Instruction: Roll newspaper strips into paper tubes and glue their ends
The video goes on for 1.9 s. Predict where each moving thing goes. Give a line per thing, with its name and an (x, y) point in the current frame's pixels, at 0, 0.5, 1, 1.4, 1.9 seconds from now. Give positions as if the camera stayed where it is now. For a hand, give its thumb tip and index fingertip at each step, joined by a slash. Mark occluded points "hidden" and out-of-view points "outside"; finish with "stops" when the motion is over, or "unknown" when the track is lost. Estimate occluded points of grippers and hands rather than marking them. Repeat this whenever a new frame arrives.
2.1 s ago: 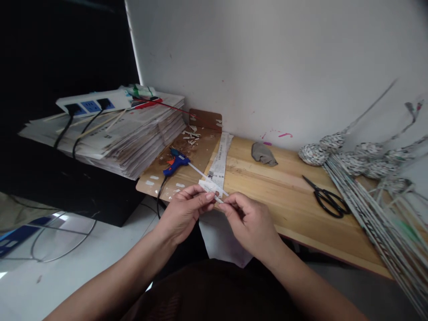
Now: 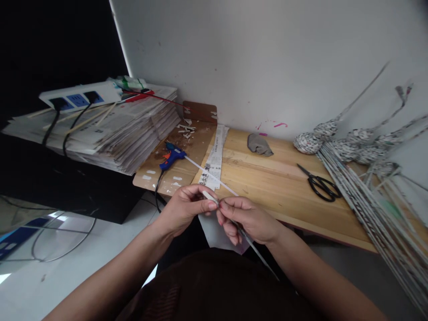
rolled newspaper tube: (249, 241) (258, 253) (253, 257) (277, 281) (245, 216)
left hand: (219, 204)/(216, 197) (221, 202)/(218, 202) (228, 214)/(222, 214) (230, 217)/(227, 220) (247, 215)/(244, 219)
right hand: (219, 203)/(222, 222) (221, 206)/(219, 222) (229, 218)/(234, 238) (230, 222)/(229, 238) (249, 220)/(247, 239)

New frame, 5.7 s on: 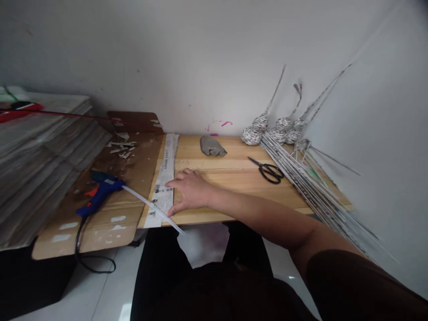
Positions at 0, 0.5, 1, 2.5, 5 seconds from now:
long newspaper strip: (166, 177) (164, 179) (177, 167) (196, 193) (200, 186)
right hand: (167, 216)/(166, 188) (168, 199)/(171, 197) (189, 169)/(190, 172) (210, 153)/(213, 151) (232, 258)/(229, 261)

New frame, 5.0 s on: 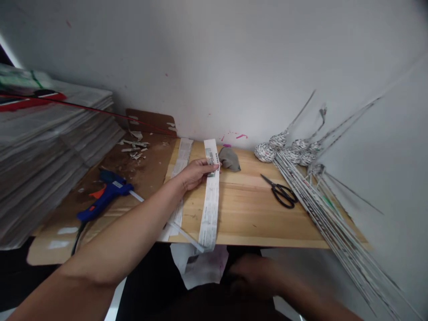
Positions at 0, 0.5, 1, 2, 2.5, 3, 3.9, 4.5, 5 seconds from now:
long newspaper strip: (211, 201) (211, 201) (225, 204) (224, 203) (222, 205) stops
left hand: (220, 166)/(219, 165) (226, 173)/(223, 178) (225, 157)/(222, 154) (219, 158)/(221, 159) (226, 166)/(226, 167) (226, 168)/(230, 169) (230, 168)/(231, 171) stops
right hand: (239, 291)/(234, 293) (227, 159)/(226, 162) (247, 159)/(247, 165) (232, 163)/(233, 168) (237, 156)/(227, 150) (238, 154)/(220, 161) (231, 164)/(227, 171) (230, 165)/(225, 167) (232, 163)/(229, 171)

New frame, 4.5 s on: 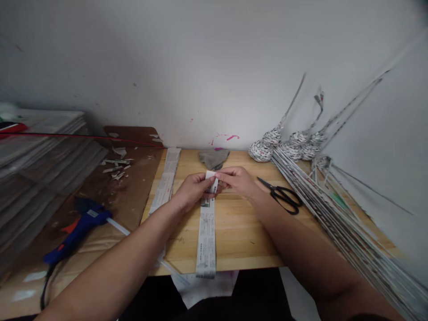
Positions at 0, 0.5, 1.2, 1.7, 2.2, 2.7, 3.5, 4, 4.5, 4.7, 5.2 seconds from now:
left hand: (220, 177)/(221, 179) (219, 178)/(220, 181) (220, 179)/(220, 183) (220, 177)/(219, 184) (219, 178)/(220, 183) (220, 178)/(220, 184) (221, 184)/(221, 188) (217, 177)/(217, 179) (220, 180)/(219, 185) (217, 178)/(217, 182) (217, 176)/(216, 181)
right hand: (216, 175)/(213, 177) (217, 173)/(217, 181) (215, 175)/(213, 181) (215, 175)/(213, 178) (216, 171)/(218, 179) (215, 175)/(212, 180) (212, 174)/(219, 179) (216, 171)/(216, 178) (213, 175)/(214, 179) (218, 168)/(215, 172) (210, 159)/(212, 162)

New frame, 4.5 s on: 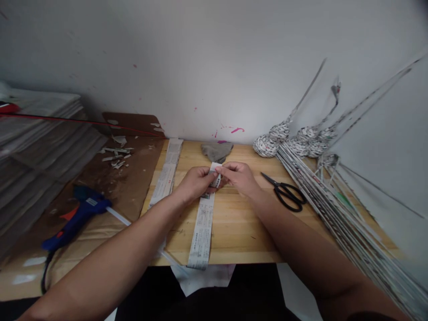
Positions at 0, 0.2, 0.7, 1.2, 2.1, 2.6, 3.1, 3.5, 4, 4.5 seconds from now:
right hand: (217, 167)/(218, 173) (222, 161)/(219, 165) (213, 151)/(215, 155) (225, 162)/(221, 167) (223, 167)/(220, 172) (223, 167)/(223, 175) (224, 168)/(227, 179) (223, 167)/(223, 174) stops

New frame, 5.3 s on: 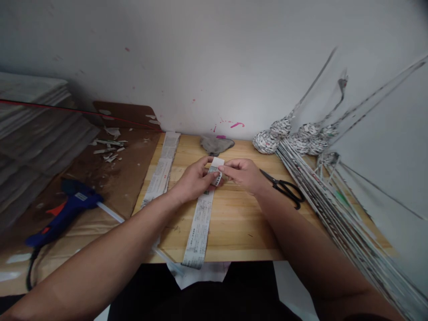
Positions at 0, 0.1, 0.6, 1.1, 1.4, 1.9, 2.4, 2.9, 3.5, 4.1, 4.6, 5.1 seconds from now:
left hand: (223, 173)/(221, 166) (223, 173)/(222, 166) (223, 173)/(221, 166) (221, 174)/(221, 166) (222, 176)/(222, 167) (226, 178)/(222, 170) (225, 172)/(223, 177) (225, 174)/(224, 176) (227, 179)/(225, 183) (228, 178)/(227, 185) (227, 179)/(228, 187) (229, 184)/(231, 188)

